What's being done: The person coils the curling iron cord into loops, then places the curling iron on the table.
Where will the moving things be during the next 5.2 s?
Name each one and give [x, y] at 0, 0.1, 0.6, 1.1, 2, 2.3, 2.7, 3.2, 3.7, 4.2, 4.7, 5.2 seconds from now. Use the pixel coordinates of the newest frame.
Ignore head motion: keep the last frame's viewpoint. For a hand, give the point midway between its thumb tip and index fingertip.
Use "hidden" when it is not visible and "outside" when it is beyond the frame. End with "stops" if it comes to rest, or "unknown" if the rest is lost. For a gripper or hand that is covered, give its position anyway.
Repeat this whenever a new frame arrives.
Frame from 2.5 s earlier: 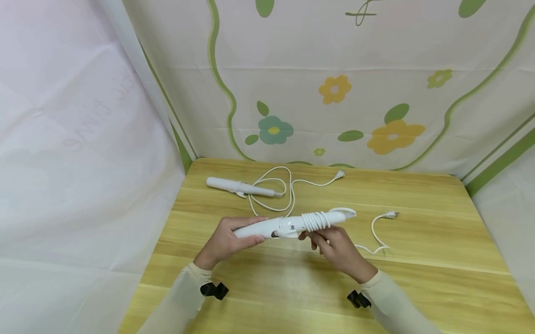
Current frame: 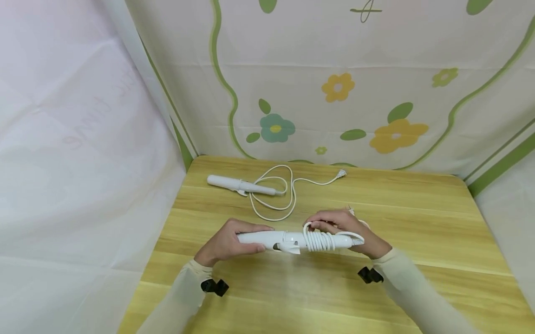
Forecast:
white curling iron with power cord: [299, 240] [300, 240] [293, 221] [285, 207] [295, 238] [298, 254] [302, 246] [295, 224] [285, 206] [294, 222] [304, 249] [305, 267]
left hand: [268, 243] [268, 241] [267, 229] [259, 216] [269, 242] [271, 254] [270, 246] [268, 229] [262, 215] [272, 228] [277, 248] [274, 258]
right hand: [310, 229] [308, 232] [303, 235] [299, 242] [316, 232] [312, 239] [306, 240] [304, 236] [305, 238] [315, 233] [311, 238] [307, 248]

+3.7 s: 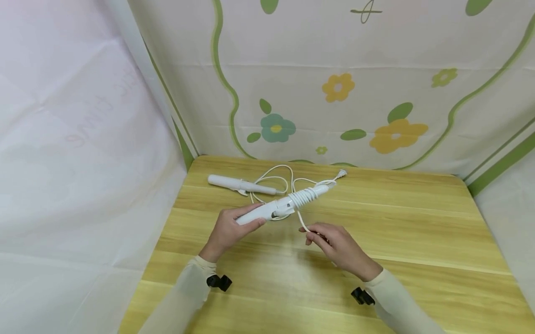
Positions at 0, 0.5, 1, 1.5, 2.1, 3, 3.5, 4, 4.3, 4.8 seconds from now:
white curling iron with power cord: [286, 205] [295, 221] [305, 248] [305, 266] [303, 226] [304, 239] [297, 214] [290, 210] [288, 212] [296, 226]
left hand: [263, 214] [273, 227] [278, 247] [275, 256] [275, 230] [275, 238] [274, 223] [268, 219] [267, 221] [277, 231]
right hand: [305, 237] [316, 232] [312, 237] [308, 247] [307, 235] [308, 223] [300, 240] [303, 247] [309, 250] [317, 235]

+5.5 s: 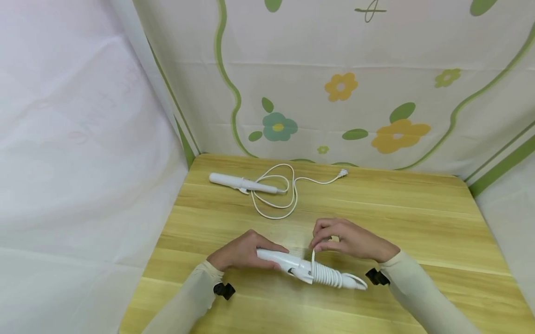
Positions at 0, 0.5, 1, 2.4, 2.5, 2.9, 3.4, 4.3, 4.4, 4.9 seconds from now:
white curling iron with power cord: [310, 270] [310, 253] [303, 226] [318, 236] stops
left hand: [284, 262] [281, 249] [276, 233] [309, 246] [309, 246] [307, 245] [305, 244] [285, 225] [278, 218] [246, 190]
right hand: [314, 253] [309, 242] unknown

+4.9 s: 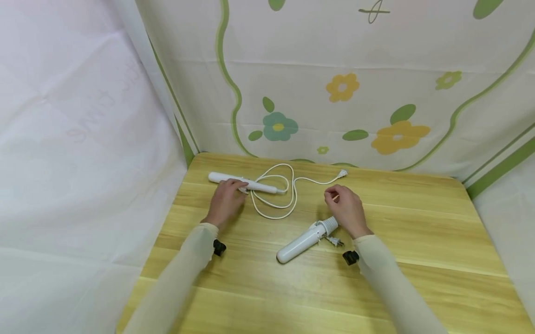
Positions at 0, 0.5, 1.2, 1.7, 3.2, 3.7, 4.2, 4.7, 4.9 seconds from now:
white curling iron with power cord: [247, 184] [247, 184] [245, 186] [251, 191] [242, 169] [243, 167] [251, 186] [246, 172] [246, 171]
left hand: [246, 190] [229, 182] [231, 187] [234, 197] [221, 186] [222, 183] [226, 196] [225, 187] [226, 185]
right hand: [327, 194] [306, 186] [290, 186] [295, 186] [302, 189] [304, 186] [304, 176] [299, 187] [291, 193]

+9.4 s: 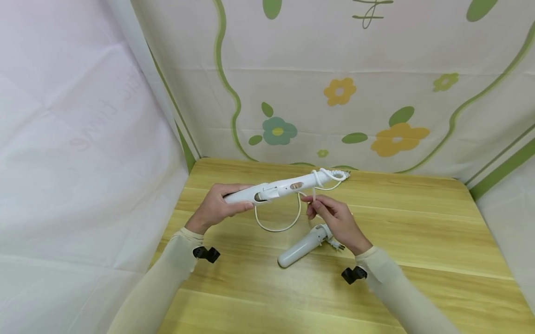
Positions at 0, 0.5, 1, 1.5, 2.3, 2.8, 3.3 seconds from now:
white curling iron with power cord: [275, 190] [271, 181] [278, 201] [278, 226] [281, 201] [269, 181] [263, 177]
left hand: [253, 198] [251, 190] [258, 209] [254, 228] [257, 208] [247, 193] [244, 189]
right hand: [309, 203] [306, 218] [328, 205] [321, 207] [306, 211] [302, 216] [308, 222]

